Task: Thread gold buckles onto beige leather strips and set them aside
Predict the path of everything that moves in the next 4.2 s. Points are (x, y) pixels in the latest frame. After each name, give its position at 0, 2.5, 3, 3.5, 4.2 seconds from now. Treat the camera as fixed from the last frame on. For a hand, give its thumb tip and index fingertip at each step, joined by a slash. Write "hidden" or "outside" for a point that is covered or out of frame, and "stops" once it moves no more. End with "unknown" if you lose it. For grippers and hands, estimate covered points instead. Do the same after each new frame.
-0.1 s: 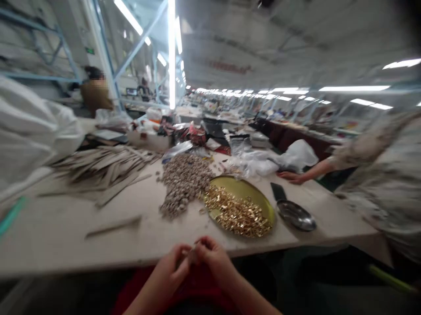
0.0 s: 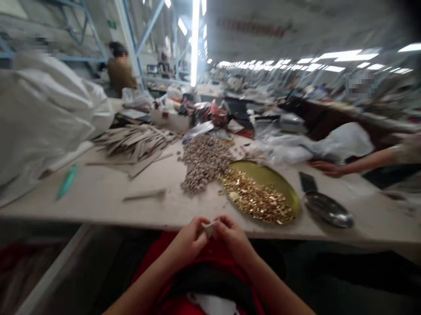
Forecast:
beige leather strip with gold buckle: (210, 228) hidden hidden (204, 247) (200, 249)

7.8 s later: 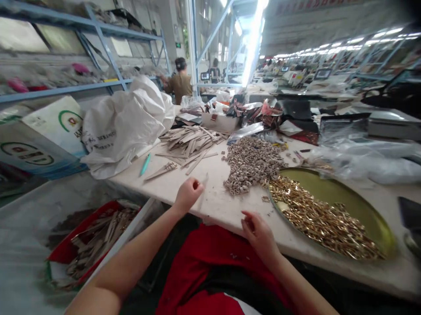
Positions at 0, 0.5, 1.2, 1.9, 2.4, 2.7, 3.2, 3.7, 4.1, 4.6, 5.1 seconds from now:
beige leather strip: (201, 187) (246, 230) (228, 230) (231, 236) (238, 229) (239, 224) (240, 224) (238, 235) (245, 231) (236, 215) (232, 228)
small beige leather loop: hidden hidden hidden (257, 182) (260, 217) (256, 215) (254, 216) (248, 229) (248, 227) hidden hidden
left hand: (200, 185)/(199, 188) (243, 228)/(248, 232) (239, 212)/(240, 210) (240, 220)/(243, 210) (248, 223)/(247, 230) (245, 220)/(245, 228) (245, 218)/(246, 227) (246, 233)/(243, 240) (247, 229)/(248, 222) (243, 208)/(238, 217) (246, 212)/(241, 219)
right hand: (242, 220)/(239, 212) (251, 225)/(248, 222) (255, 188)/(255, 187) (256, 183)/(255, 184) (261, 212)/(259, 213) (259, 212)/(257, 208) (257, 213)/(257, 215) (251, 231)/(252, 235) (255, 227)/(256, 218) (279, 201)/(278, 198) (285, 192)/(286, 196)

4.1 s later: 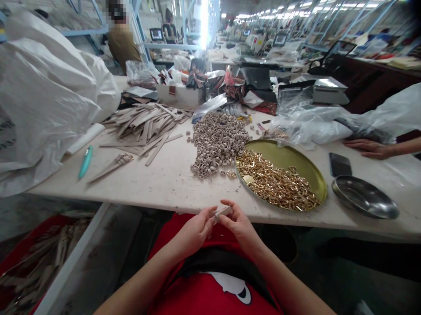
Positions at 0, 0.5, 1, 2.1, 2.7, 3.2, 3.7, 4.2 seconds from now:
beige leather strip: (214, 218) (204, 202) (200, 220) (200, 219) (208, 220) (210, 229) (211, 227) (213, 224)
gold buckle: hidden hidden (248, 168) (215, 207) (218, 212) (222, 221) (216, 218) (217, 219)
left hand: (214, 219)/(217, 208) (210, 196)/(206, 207) (212, 201)/(208, 209) (212, 205)/(214, 209) (215, 217)/(216, 225) (217, 228)/(215, 237) (219, 222)/(215, 227) (221, 223)/(215, 228)
right hand: (222, 214)/(223, 202) (244, 180)/(243, 177) (249, 169)/(250, 173) (214, 208)/(214, 204) (222, 204)/(216, 200) (226, 212)/(222, 208) (221, 217)/(217, 220) (225, 220)/(224, 225)

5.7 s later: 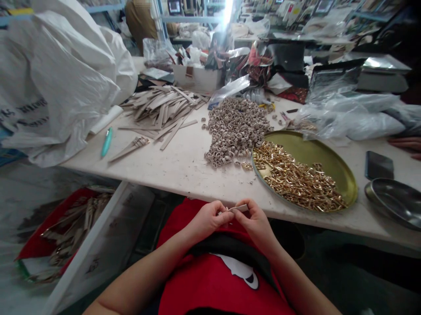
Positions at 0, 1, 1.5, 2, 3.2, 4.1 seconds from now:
beige leather strip: (226, 213) (212, 196) (217, 208) (223, 204) (226, 223) (215, 238)
gold buckle: (228, 209) hidden hidden (229, 203) (242, 215) (232, 229)
small beige leather loop: hidden (235, 167) (231, 202) (229, 202) (235, 220) (230, 231)
left hand: (234, 214)/(225, 217) (222, 182)/(220, 189) (223, 205)/(220, 213) (226, 207)/(230, 200) (232, 231)/(233, 215) (233, 231)/(232, 228)
right hand: (233, 210)/(237, 211) (236, 167)/(236, 170) (232, 200)/(233, 202) (232, 201)/(232, 201) (235, 217)/(240, 211) (234, 229)/(232, 233)

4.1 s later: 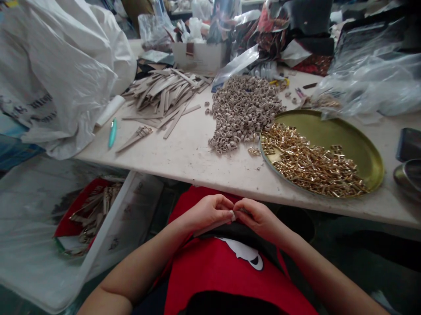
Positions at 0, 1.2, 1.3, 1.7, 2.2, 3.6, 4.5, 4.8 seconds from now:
beige leather strip: (218, 223) (157, 159) (131, 143) stops
beige leather strip: (175, 122) (175, 122) (175, 122) (176, 127) (179, 139) (218, 197) (228, 194) (225, 190)
gold buckle: (235, 214) (167, 147) (143, 135) stops
small beige leather loop: hidden hidden hidden hidden hidden (241, 165) (244, 182) (233, 187)
left hand: (236, 216)/(236, 214) (162, 150)/(163, 156) (148, 140)/(146, 141) (174, 136)/(172, 136) (166, 146)/(168, 145) (231, 182)/(234, 180) (233, 193)/(230, 202) (232, 191)/(228, 200)
right hand: (237, 214)/(235, 218) (227, 173)/(226, 164) (228, 175)/(227, 169) (227, 176)/(224, 173) (235, 178)/(231, 175) (242, 164)/(241, 162) (247, 184)/(244, 181) (239, 187)/(239, 185)

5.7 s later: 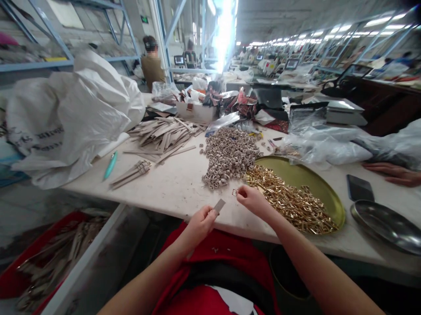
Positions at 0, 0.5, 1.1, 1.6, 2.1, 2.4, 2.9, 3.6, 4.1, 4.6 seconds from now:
beige leather strip: (208, 220) (213, 233) (213, 227) (216, 228) (220, 242) (224, 240) (221, 234) (218, 218) (207, 221) (215, 220)
gold buckle: (235, 192) (231, 229) (227, 225) (222, 223) (229, 238) (230, 237) (224, 225) (219, 210) hidden hidden
small beige leather loop: hidden hidden hidden hidden hidden hidden hidden hidden (237, 178) (230, 213)
left hand: (218, 210)/(217, 217) (222, 228)/(223, 233) (225, 224)/(223, 228) (227, 226)/(224, 229) (230, 240)/(229, 249) (232, 241)/(230, 245) (229, 231)/(225, 238) (225, 217)/(226, 216) (217, 214)/(216, 221) (221, 216)/(220, 225)
right hand: (238, 195)/(238, 197) (233, 230)/(230, 222) (228, 228)/(224, 218) (231, 221)/(227, 224) (232, 235)/(232, 233) (235, 233)/(235, 233) (229, 231)/(228, 229) (233, 205)/(230, 205) (236, 179)/(238, 180) (229, 216)/(231, 213)

